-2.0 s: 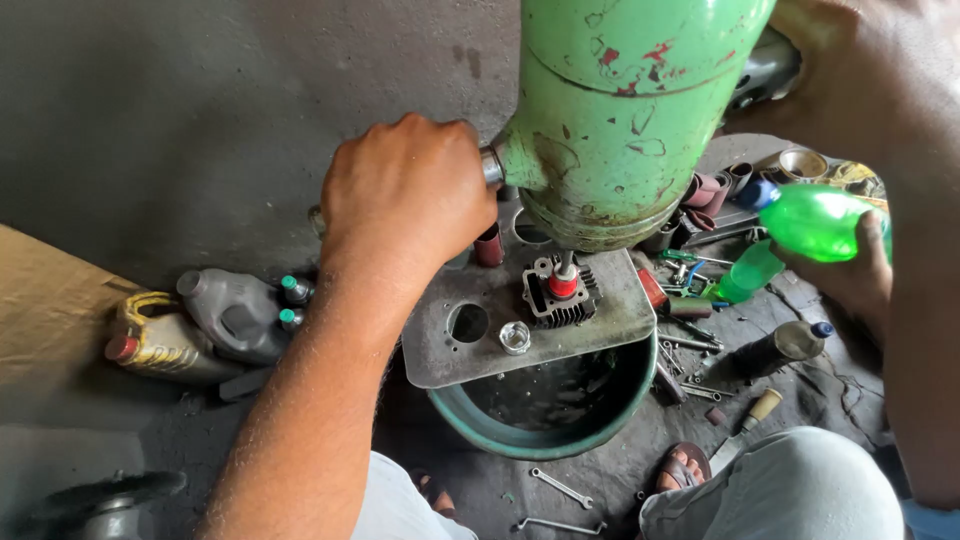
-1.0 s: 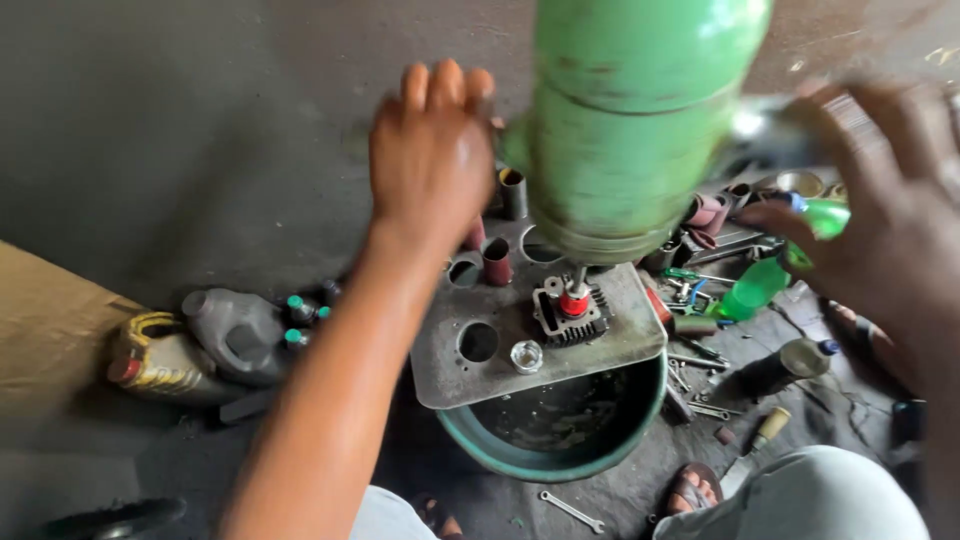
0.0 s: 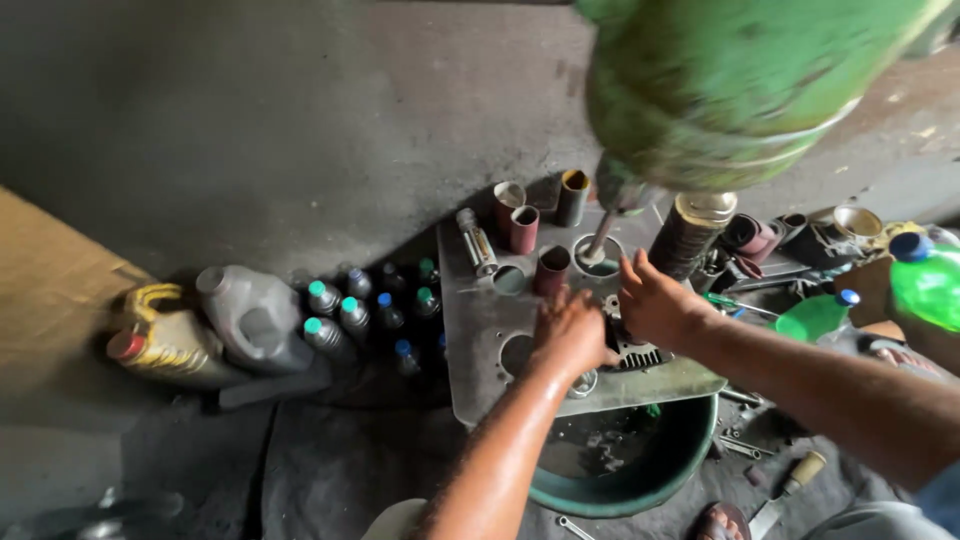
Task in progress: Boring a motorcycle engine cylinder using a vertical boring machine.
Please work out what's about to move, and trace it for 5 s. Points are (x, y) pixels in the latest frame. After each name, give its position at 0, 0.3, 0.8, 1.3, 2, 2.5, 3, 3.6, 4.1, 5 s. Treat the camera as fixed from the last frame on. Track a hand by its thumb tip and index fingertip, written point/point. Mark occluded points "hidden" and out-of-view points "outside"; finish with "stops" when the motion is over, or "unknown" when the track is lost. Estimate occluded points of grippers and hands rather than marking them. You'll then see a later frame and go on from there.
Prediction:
honing tool with red top: (673, 293) (674, 283) (685, 346) (798, 321) (757, 362) (714, 406) (722, 408) (624, 394) (645, 468) (626, 350)
maroon sandpaper sleeve: hidden (654, 294) (671, 365) (494, 305) (502, 304) stops
dark gray curled sandpaper sheet: (571, 197) hidden hidden hidden hidden (583, 362) (649, 389) (692, 432) (654, 493) (632, 364)
dark oil bottle with teal cap: (689, 235) (689, 235) (689, 235) (689, 235) (689, 235) (689, 235) (689, 235) (689, 235) (689, 235) (730, 250)
left hand: (613, 352)/(600, 298) (682, 320)/(663, 272) (684, 397)/(645, 347) (513, 316)/(490, 293) (538, 207)/(524, 187) (570, 402)/(551, 358) (642, 424)/(611, 374) (631, 426)/(614, 381) (655, 485)/(640, 433) (632, 352)/(616, 338)
right hand: (646, 319)/(641, 296) (703, 263)/(677, 236) (692, 313)/(668, 309) (861, 281)/(798, 282) (798, 322)/(735, 331) (668, 362)/(665, 366) (675, 360)/(669, 368) (722, 326)/(644, 335) (610, 384)/(615, 386) (689, 263)/(738, 233)

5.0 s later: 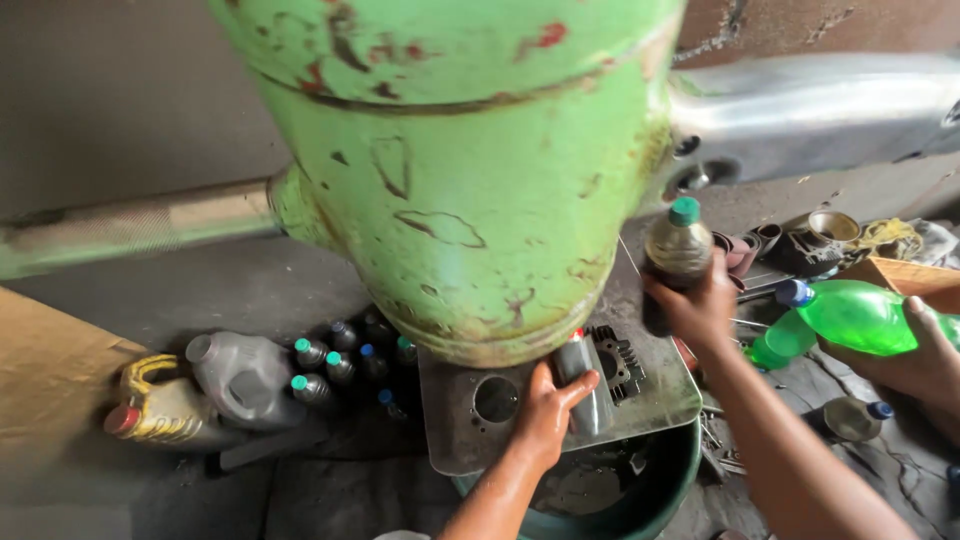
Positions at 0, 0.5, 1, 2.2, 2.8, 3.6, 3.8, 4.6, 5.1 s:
honing tool with red top: (578, 375) (581, 356) (584, 337) (566, 322) (568, 320) (571, 316) (568, 321) (572, 336) (585, 359)
dark gray curled sandpaper sheet: (581, 388) (579, 365) (578, 343) (566, 340) (570, 339) (577, 337) (574, 341) (577, 358) (588, 368)
dark oil bottle with teal cap: (675, 267) (815, 304) (822, 335) (795, 286) (806, 243) (820, 326) (823, 346) (841, 326) (832, 315)
left hand: (592, 374)/(580, 360) (588, 329)/(584, 314) (563, 351)/(559, 330) (591, 343)/(567, 312) (599, 331)/(571, 296) (587, 332)/(572, 310) (589, 332)/(573, 314) (601, 349)/(589, 318) (602, 342)/(593, 319)
right hand: (645, 280)/(690, 248) (729, 309)/(718, 268) (732, 346)/(725, 313) (696, 314)/(690, 278) (699, 287)/(703, 258) (721, 342)/(714, 302) (707, 353)/(702, 317) (728, 338)/(713, 288) (720, 326)/(710, 275)

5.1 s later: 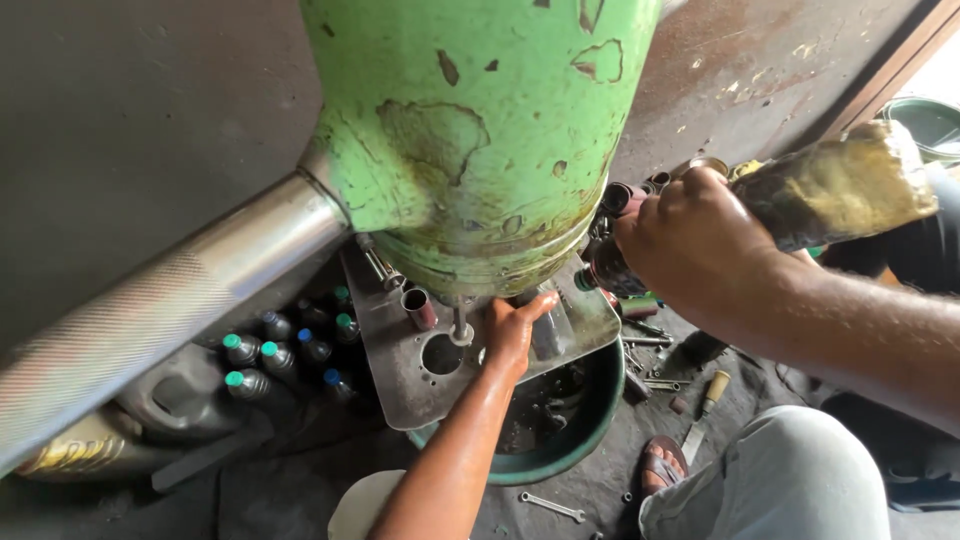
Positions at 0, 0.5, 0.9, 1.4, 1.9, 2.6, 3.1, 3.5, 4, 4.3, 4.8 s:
honing tool with red top: (540, 318) (528, 297) (511, 295) (522, 294) (525, 293) (536, 294) (509, 280) (540, 300) (537, 314) hidden hidden
dark gray curled sandpaper sheet: (545, 326) (532, 315) (517, 317) (529, 317) (533, 317) (542, 305) (520, 293) hidden hidden hidden hidden
dark oil bottle with teal cap: (762, 210) (763, 202) (769, 203) (781, 207) (769, 196) (777, 204) (649, 249) (571, 212) (559, 219) hidden hidden
left hand: (555, 298)/(542, 280) (550, 295)/(531, 282) (544, 306)/(517, 287) (543, 301)/(523, 283) (550, 301)/(527, 277) (550, 284)/(532, 263) (539, 294)/(513, 265) (561, 324)/(547, 280) (562, 341)/(534, 297) (547, 323)/(527, 289) (519, 306)/(515, 291)
right hand: (664, 252)/(649, 209) (680, 261)/(660, 217) (683, 268)/(672, 221) (682, 268)/(668, 224) (676, 253)/(667, 215) (675, 254)/(662, 206) (642, 294)/(674, 254) (550, 233)/(578, 193) (540, 233)/(552, 189) (574, 234)/(592, 190) (533, 315)/(515, 302)

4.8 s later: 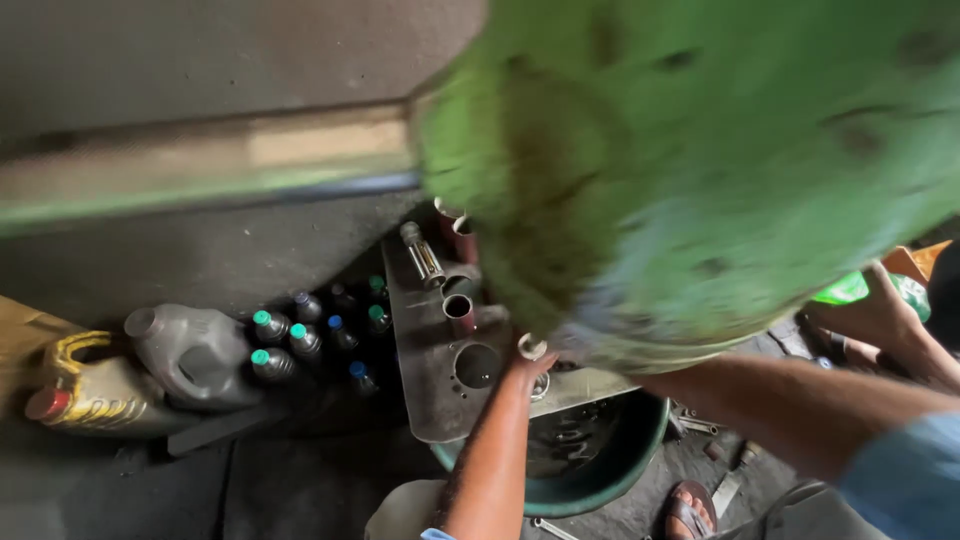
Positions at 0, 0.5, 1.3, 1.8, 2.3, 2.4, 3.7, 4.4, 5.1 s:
green boring drill with side handles: (705, 158) (705, 158) (669, 112) (726, 141) (607, 140) (665, 148) (721, 134) (720, 156) (720, 169)
left hand: (565, 329)/(565, 311) (612, 359)/(594, 301) (627, 237)/(561, 161) (623, 263)/(612, 230) (576, 290)/(567, 257) (624, 299)/(579, 235) (516, 157)/(506, 132) (507, 175)/(505, 131) (492, 194)/(494, 172)
right hand: (582, 346)/(566, 328) (608, 340)/(603, 327) (684, 284)/(692, 279) (810, 263)/(934, 133) (647, 405)/(780, 234) (673, 385)/(828, 216) (809, 131)/(812, 89) (805, 157)/(811, 101) (811, 164)/(832, 125)

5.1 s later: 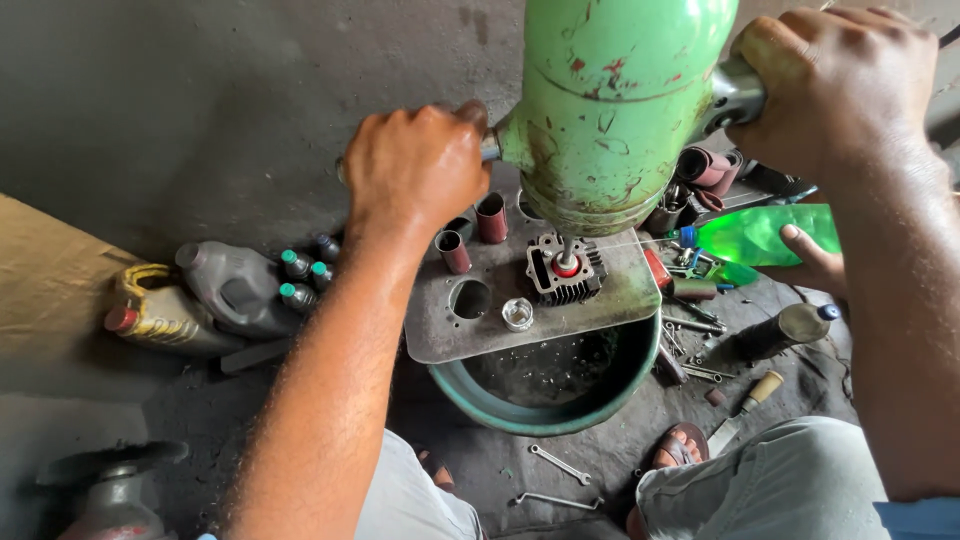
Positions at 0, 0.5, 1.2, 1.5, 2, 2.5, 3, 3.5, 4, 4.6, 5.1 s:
green boring drill with side handles: (615, 105) (618, 105) (640, 82) (635, 92) (628, 99) (627, 114) (626, 99) (641, 89) (640, 106) (638, 118) (643, 97)
left hand: (464, 149)/(466, 129) (459, 152)/(458, 141) (447, 99)/(448, 74) (458, 110)/(457, 74) (480, 154)/(461, 122) (477, 168)/(456, 172) (461, 145)/(449, 152) (453, 127)/(438, 108) (472, 153)/(463, 114) (488, 175)/(471, 185) (455, 132)/(443, 114)
right hand: (758, 101)/(769, 62) (757, 105)/(758, 48) (804, 68)/(828, 44) (789, 85)/(816, 40) (767, 105)/(767, 30) (753, 100)/(769, 69) (768, 104)/(775, 34) (792, 90)/(814, 29) (781, 110)/(783, 29) (747, 110)/(768, 64) unknown

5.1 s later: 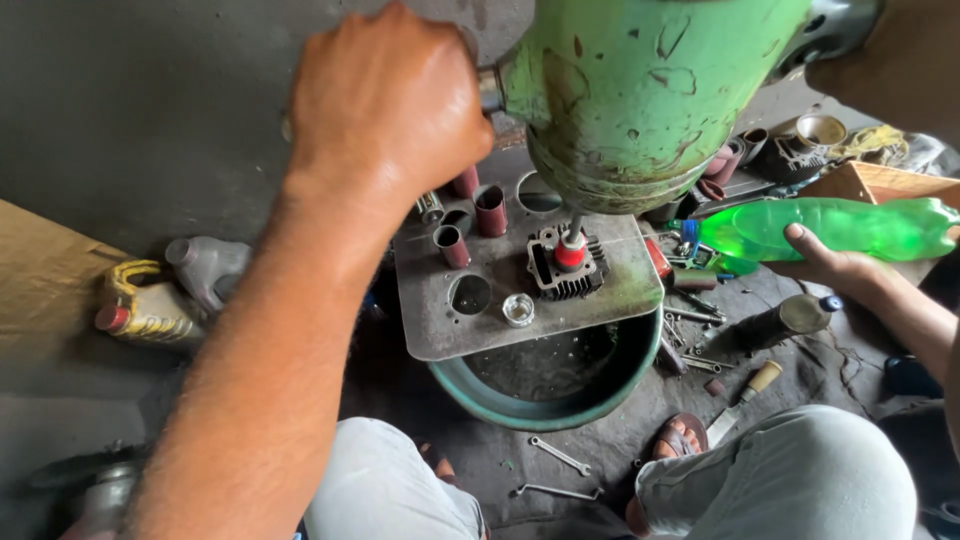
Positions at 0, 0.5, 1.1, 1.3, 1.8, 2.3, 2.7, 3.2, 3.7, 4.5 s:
green boring drill with side handles: (648, 83) (645, 92) (630, 105) (633, 114) (642, 84) (637, 94) (624, 102) (640, 97) (629, 77) (628, 103)
left hand: (451, 120)/(438, 101) (443, 113)/(439, 86) (455, 144)/(460, 120) (466, 159)/(458, 148) (443, 96)/(434, 68) (454, 135)/(451, 117) (452, 154)/(456, 139) (467, 149)/(457, 152) (444, 89)/(428, 48) (481, 206)/(474, 218)

